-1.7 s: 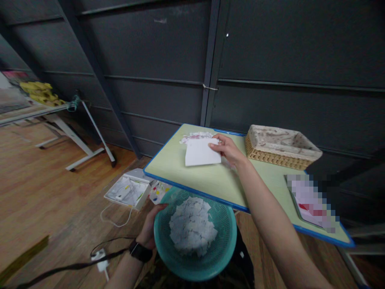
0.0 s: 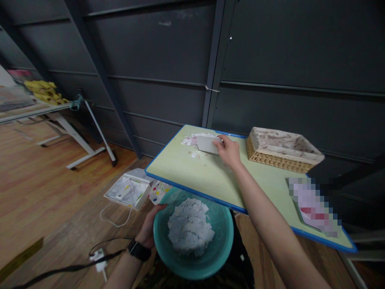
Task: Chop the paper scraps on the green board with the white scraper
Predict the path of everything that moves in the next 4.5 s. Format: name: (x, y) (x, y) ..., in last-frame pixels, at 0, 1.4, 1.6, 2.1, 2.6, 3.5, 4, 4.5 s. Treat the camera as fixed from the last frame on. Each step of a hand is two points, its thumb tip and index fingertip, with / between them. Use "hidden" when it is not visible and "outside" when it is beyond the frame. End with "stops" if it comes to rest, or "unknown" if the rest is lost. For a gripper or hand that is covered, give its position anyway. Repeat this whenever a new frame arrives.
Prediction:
white plastic scraper: (208, 144) (202, 151) (201, 155) (207, 149) (202, 157) (199, 165) (204, 146) (207, 149)
teal plastic basket of paper scraps: (193, 234) (190, 228) (189, 226) (189, 225) (189, 224) (190, 225) (190, 228) (189, 232)
left hand: (169, 208)/(174, 203) (167, 206)/(171, 203) (165, 204)/(168, 204) (165, 205)/(165, 206) (164, 204)/(166, 206) (164, 203)/(167, 206) (166, 205)/(168, 208) (171, 214)/(175, 211)
right hand: (215, 142)/(214, 139) (208, 147)/(207, 145) (206, 149)/(206, 148) (212, 145)/(216, 144) (208, 156)/(216, 153) (208, 165)/(216, 158) (213, 143)/(214, 141) (214, 144)/(213, 141)

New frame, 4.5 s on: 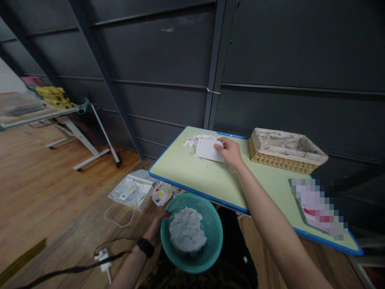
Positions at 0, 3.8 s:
white plastic scraper: (209, 150) (209, 161)
teal plastic basket of paper scraps: (191, 233) (191, 220)
right hand: (216, 145)/(215, 142) (212, 155)/(210, 152)

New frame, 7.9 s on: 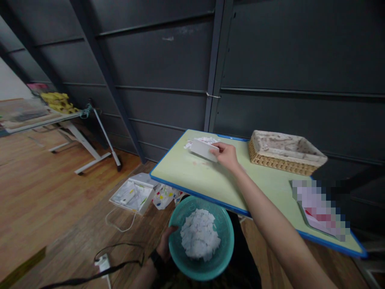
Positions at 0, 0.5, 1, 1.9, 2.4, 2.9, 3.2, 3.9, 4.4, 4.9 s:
white plastic scraper: (205, 149) (187, 167) (226, 158) (226, 147) (234, 154) (251, 179) (242, 166) (232, 157) (215, 153) (208, 150)
right hand: (211, 151)/(208, 148) (190, 180)/(184, 174) (233, 160)/(230, 155) (236, 151)/(233, 151) (242, 155)/(241, 156) (260, 178)/(267, 179) (250, 165)/(251, 163) (242, 154)/(236, 151) (223, 151)/(218, 148) (218, 151)/(214, 147)

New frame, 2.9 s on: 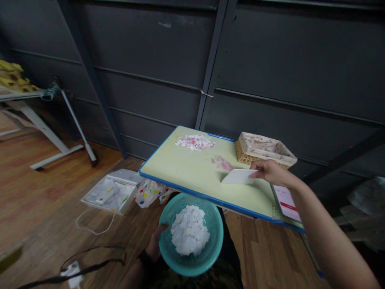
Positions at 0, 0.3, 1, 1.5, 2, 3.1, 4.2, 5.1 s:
white plastic scraper: (239, 177) (231, 165) (223, 155) (207, 152) (200, 148) (189, 198) (220, 180) (202, 173)
teal plastic basket of paper scraps: (191, 234) (190, 233) (190, 233) (191, 233) (191, 232) (185, 220) (191, 231) (186, 225)
left hand: (170, 226)/(174, 220) (170, 226)/(175, 218) (170, 226)/(175, 219) (170, 225)/(175, 220) (168, 223)/(175, 217) (164, 210)/(166, 202) (169, 217)/(173, 208) (166, 214)/(168, 205)
right hand: (248, 176)/(253, 176) (238, 164)/(239, 163) (232, 154)/(226, 150) (215, 150)/(210, 146) (210, 150)/(205, 145) (217, 207)/(200, 201) (235, 194)/(225, 183) (212, 174)/(206, 170)

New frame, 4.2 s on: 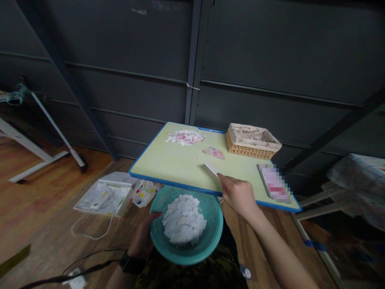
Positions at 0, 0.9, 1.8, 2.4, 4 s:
white plastic scraper: (211, 172) (193, 167) (224, 169) (217, 141) (275, 145)
teal plastic basket of paper scraps: (186, 224) (182, 219) (185, 229) (175, 229) (173, 228)
left hand: (164, 214)/(168, 205) (160, 211)/(162, 202) (164, 214)/(167, 209) (149, 222)/(149, 223) (149, 222)/(150, 222)
right hand: (225, 184)/(216, 175) (202, 167)/(196, 164) (232, 166)/(227, 163) (228, 144)/(224, 140) (272, 154)/(278, 155)

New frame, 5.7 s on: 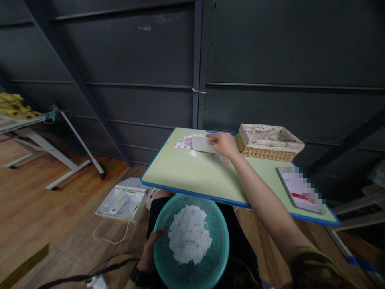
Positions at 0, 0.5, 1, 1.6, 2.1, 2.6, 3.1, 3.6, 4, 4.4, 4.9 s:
white plastic scraper: (203, 144) (206, 145) (206, 146) (200, 155) (194, 162) (189, 178) (198, 137) (208, 141) (209, 142) (206, 143) (206, 142)
teal plastic basket of paper scraps: (191, 241) (191, 241) (187, 233) (183, 224) (182, 222) (182, 224) (179, 225) (192, 242) (187, 240) stops
small clump of white paper scraps: (194, 153) (194, 153) (194, 153) (187, 164) (184, 174) (179, 197) hidden hidden hidden hidden hidden
right hand: (211, 142)/(206, 137) (212, 141)/(208, 136) (213, 143)/(209, 137) (207, 151)/(204, 146) (201, 158)/(199, 154) (196, 176)/(193, 169) (205, 136)/(206, 137) (214, 137)/(213, 136) (215, 138)/(212, 135) (212, 138)/(210, 136) (211, 138)/(209, 136)

